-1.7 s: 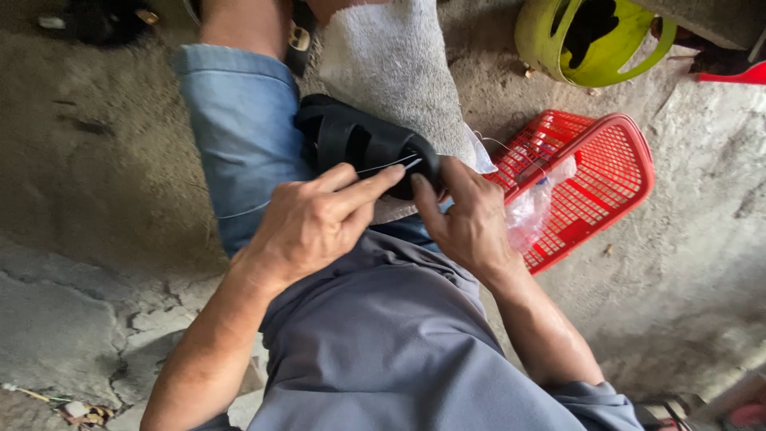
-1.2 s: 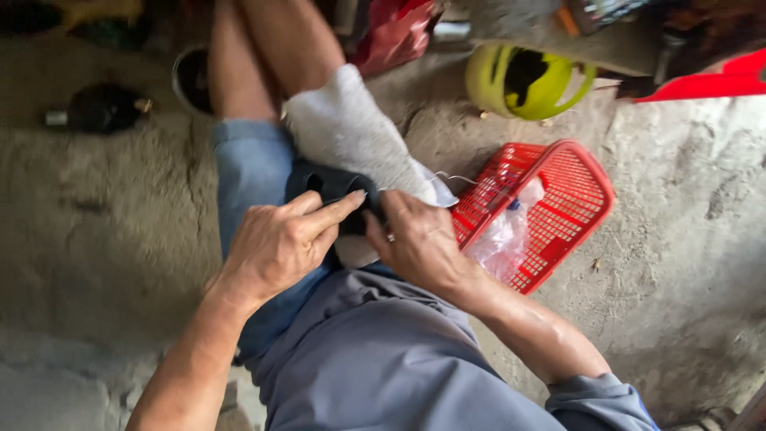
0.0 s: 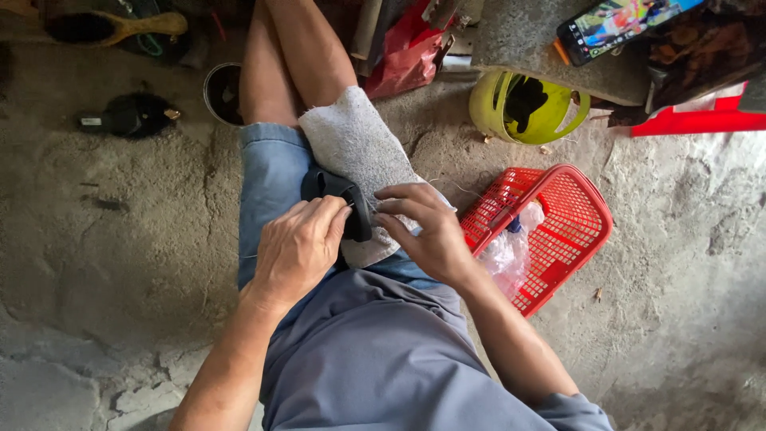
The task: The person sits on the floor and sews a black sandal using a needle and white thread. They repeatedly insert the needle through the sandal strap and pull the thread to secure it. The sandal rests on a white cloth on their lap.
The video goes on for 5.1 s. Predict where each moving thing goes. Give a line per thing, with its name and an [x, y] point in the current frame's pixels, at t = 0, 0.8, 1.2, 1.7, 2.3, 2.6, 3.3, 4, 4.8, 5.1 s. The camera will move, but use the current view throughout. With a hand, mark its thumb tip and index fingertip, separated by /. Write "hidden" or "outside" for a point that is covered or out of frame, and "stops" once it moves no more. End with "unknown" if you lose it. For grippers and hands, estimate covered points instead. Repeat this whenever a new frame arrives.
sewing awl needle: [349, 205] [349, 204] [350, 203] [337, 210] [301, 227] [291, 227] [351, 218] [248, 287] [96, 297] [239, 237]
white thread: [440, 181] [435, 183] [434, 179] [368, 202] [334, 205] [333, 193] [350, 204] [329, 218] [270, 224] [311, 212]
left hand: [345, 210]/[342, 215] [342, 207]/[340, 216] [345, 207]/[341, 214] [348, 218]/[320, 226] [326, 227]/[292, 248] [311, 213]/[314, 212] [344, 212]/[329, 225] [268, 290]/[259, 301] [105, 287]/[99, 306] [253, 231]/[243, 208]
right hand: [378, 219]/[376, 211] [374, 201]/[364, 190] [377, 205]/[368, 190] [378, 213]/[368, 178] [428, 227]/[408, 219] [426, 225]/[417, 214] [365, 228]/[383, 199] [366, 229]/[386, 196] [357, 235]/[378, 204] [357, 234]/[378, 202]

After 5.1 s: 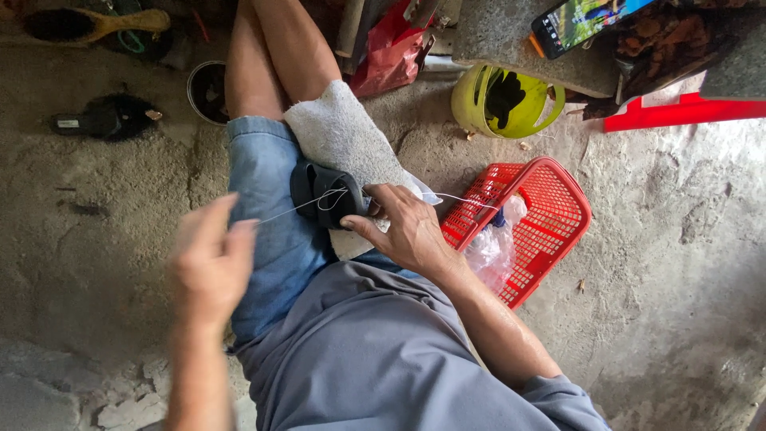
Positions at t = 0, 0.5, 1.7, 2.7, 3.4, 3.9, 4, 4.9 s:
black sandal: [328, 194] [331, 187] [330, 182] [352, 181] [343, 175] [337, 170] [336, 169] [313, 184]
sewing awl needle: [227, 230] [323, 222] [357, 223] [345, 153] [375, 152] [371, 152] [369, 151] [308, 168]
white thread: [299, 207] [439, 182] [293, 180] [293, 180] [293, 180] [293, 180] [293, 180] [342, 170]
left hand: [242, 224]/[231, 200] [332, 214]/[343, 200] [355, 209]/[370, 189] [328, 197]/[336, 164] [352, 183]/[367, 156] [345, 188]/[367, 154] [341, 184]/[366, 152] [299, 175]/[314, 165]
right hand: [346, 223]/[366, 192] [479, 168]/[484, 197] [370, 220]/[388, 197] [400, 178]/[406, 178] [390, 171]/[400, 179] [383, 172]/[400, 179] [380, 172]/[394, 177] [390, 157]/[398, 166]

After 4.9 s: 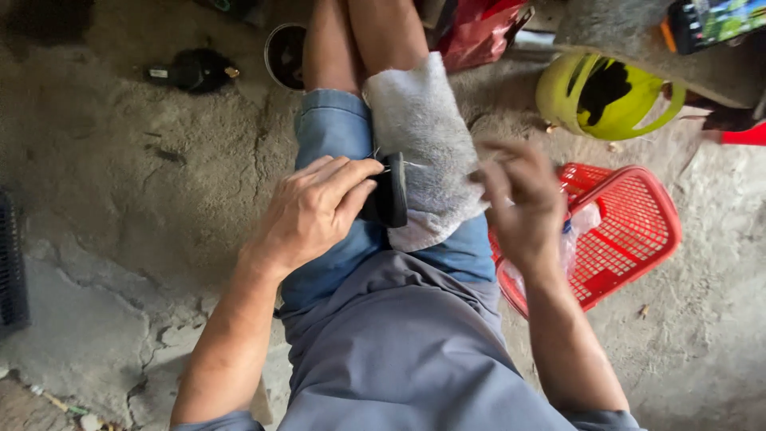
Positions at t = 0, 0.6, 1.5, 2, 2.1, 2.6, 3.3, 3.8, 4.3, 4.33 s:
black sandal: [385, 189] [386, 195] [392, 196] [396, 208] [396, 209] [396, 196] [400, 180] [412, 181] [393, 196] [389, 199]
sewing awl needle: [383, 170] [382, 172] [385, 171] [352, 187] [342, 191] [347, 199] [399, 188] [415, 175] [355, 208] [346, 213]
white thread: [413, 165] [422, 185] [514, 186] [380, 163] [363, 175] [389, 171] [410, 165] [417, 156] [391, 183] [382, 190]
left hand: [372, 176]/[389, 168] [382, 178]/[373, 183] [385, 176]/[374, 183] [388, 186]/[339, 201] [382, 191]/[323, 206] [368, 201]/[331, 221] [400, 203]/[400, 205] [403, 171]/[390, 181] [377, 216]/[367, 212] [367, 222]/[357, 219]
right hand: [472, 167]/[479, 178] [434, 201]/[432, 194] [418, 188]/[410, 163] [427, 185]/[388, 179] [428, 188]/[389, 182] [479, 210]/[466, 195] [420, 188]/[441, 147] [434, 191]/[453, 189] [413, 210]/[439, 189] [405, 215]/[431, 193]

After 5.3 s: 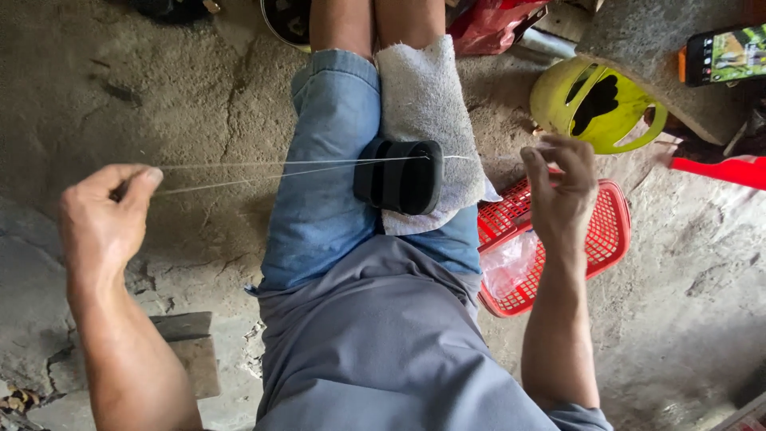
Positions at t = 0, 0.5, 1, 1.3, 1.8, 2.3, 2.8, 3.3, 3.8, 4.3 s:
black sandal: [399, 175] [399, 175] [399, 175] [422, 155] [423, 127] [448, 113] [445, 109] [442, 107] [411, 128] [415, 165]
sewing awl needle: [123, 192] [2, 213] [369, 187] [421, 167] [442, 154] [456, 94] [460, 89] [458, 85] [435, 87] hidden
white thread: [323, 164] [275, 180] [403, 152] [432, 145] [430, 98] stops
left hand: [152, 180]/[149, 176] [18, 191]/[17, 201] [368, 170]/[371, 129] [419, 151]/[428, 150] [440, 132]/[450, 134] [415, 122]/[441, 95] [424, 117]/[450, 90] [416, 114]/[448, 85] [389, 108]/[434, 87] [386, 121]/[420, 108]
right hand: [530, 151]/[530, 157] [454, 175]/[459, 132] [527, 199]/[524, 199] [424, 193]/[459, 144] [436, 176]/[464, 192] [484, 112]/[478, 125] [477, 112]/[467, 122] [467, 113]/[469, 124] [428, 129]/[448, 118] [434, 146]/[450, 136]

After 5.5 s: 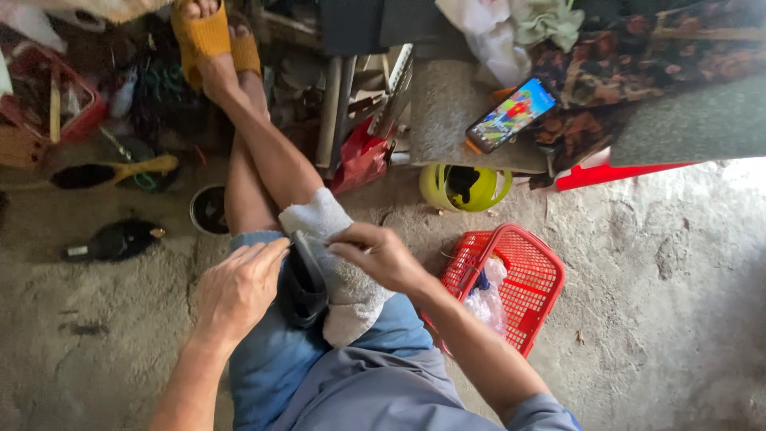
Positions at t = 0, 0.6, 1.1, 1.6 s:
white thread: [323, 244] [316, 232] [299, 244] [291, 268]
left hand: [283, 254]/[291, 246] [290, 251]/[288, 260] [300, 250]/[279, 266] [265, 295]/[234, 323]
right hand: [332, 248]/[328, 240] [325, 236]/[315, 229] [321, 241]/[294, 236] [360, 253]/[347, 250]

